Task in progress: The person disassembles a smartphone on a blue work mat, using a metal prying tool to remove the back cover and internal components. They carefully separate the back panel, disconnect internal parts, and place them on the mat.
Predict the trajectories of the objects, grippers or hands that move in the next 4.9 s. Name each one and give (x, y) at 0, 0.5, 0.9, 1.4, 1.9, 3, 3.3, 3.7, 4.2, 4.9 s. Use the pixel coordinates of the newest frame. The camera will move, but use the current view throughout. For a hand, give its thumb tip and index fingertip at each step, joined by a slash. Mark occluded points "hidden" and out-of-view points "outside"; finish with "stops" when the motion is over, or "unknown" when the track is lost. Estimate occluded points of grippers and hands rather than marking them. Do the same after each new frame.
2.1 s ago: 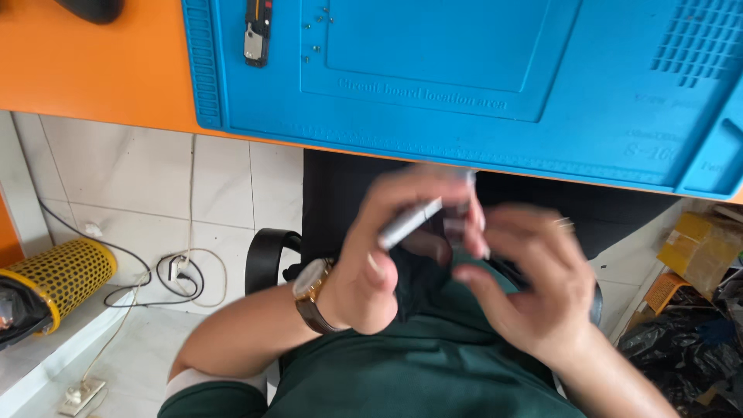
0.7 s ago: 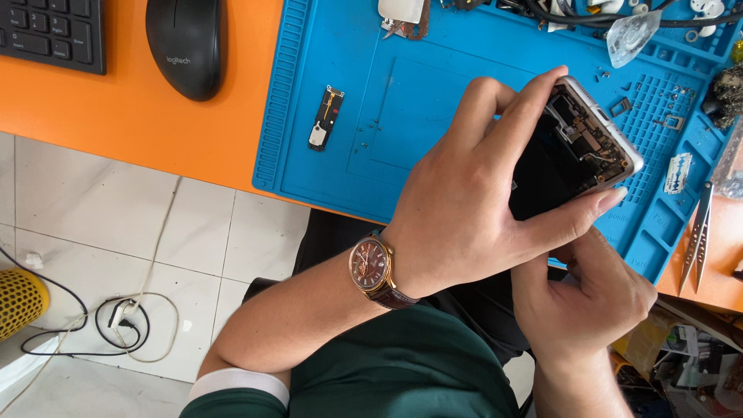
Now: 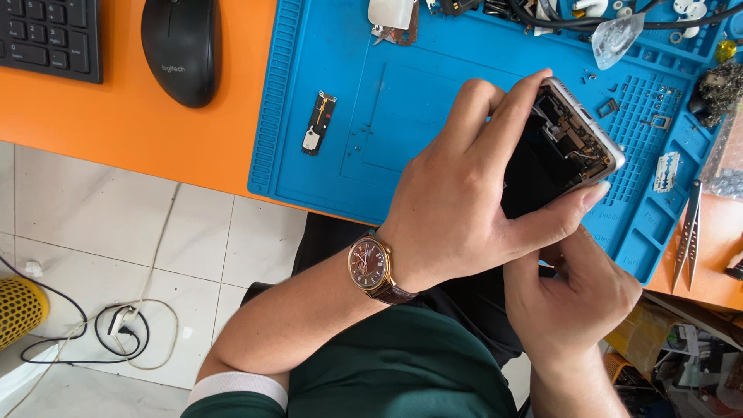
silver smartphone frame with exposed internals: (548, 160) (549, 157) (601, 199) (506, 202) (502, 207) (617, 229) (595, 232) stops
left hand: (594, 200)/(544, 72) (593, 200)/(544, 71) (616, 234)/(610, 123) (601, 194)/(578, 205) (605, 197)/(572, 212) (649, 270)/(651, 148) (625, 271)/(630, 159) (623, 273)/(624, 160) stops
right hand: (546, 225)/(541, 273) (545, 226)/(538, 268) (659, 239)/(672, 226) (609, 286)/(606, 287) (612, 312)/(613, 294) (650, 297)/(693, 257) (639, 261)/(640, 252) (638, 270)/(638, 265) (637, 283)/(664, 259) (642, 282)/(665, 259)

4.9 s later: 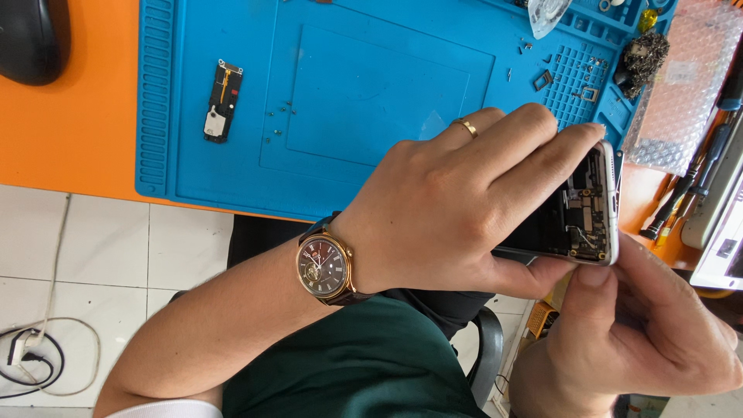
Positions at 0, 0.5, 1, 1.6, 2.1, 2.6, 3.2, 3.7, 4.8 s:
silver smartphone frame with exposed internals: (553, 215) (550, 213) (551, 211) (549, 207) (566, 206) (433, 197) (432, 198) (586, 232) (555, 177)
left hand: (589, 267)/(588, 135) (586, 268)/(590, 133) (588, 265)/(588, 131) (585, 254)/(589, 126) (601, 240)/(601, 124) (526, 185)/(503, 200) (547, 197)/(521, 191) (569, 226)/(586, 153) (577, 227)/(615, 101)
right hand: (599, 263)/(614, 234) (598, 262)/(612, 236) (600, 257)/(613, 235) (598, 251)/(613, 229) (600, 243)/(616, 221) (535, 255)/(519, 276) (526, 269)/(528, 285) (581, 284)/(608, 242) (617, 222)/(639, 183)

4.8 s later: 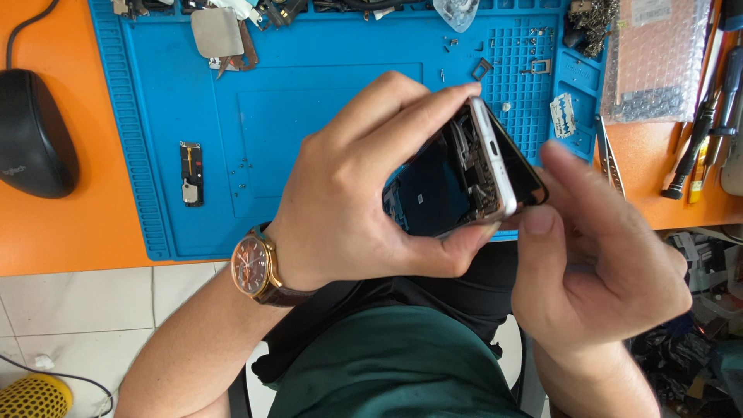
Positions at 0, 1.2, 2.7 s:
silver smartphone frame with exposed internals: (443, 174) (365, 125) (336, 157)
phone display panel with copper backing: (514, 172) (462, 119) (448, 277)
left hand: (487, 217)/(471, 89) (389, 130)/(362, 36) (360, 176)/(327, 79)
right hand: (542, 200)/(562, 153) (476, 143)/(566, 76) (493, 259)/(485, 223)

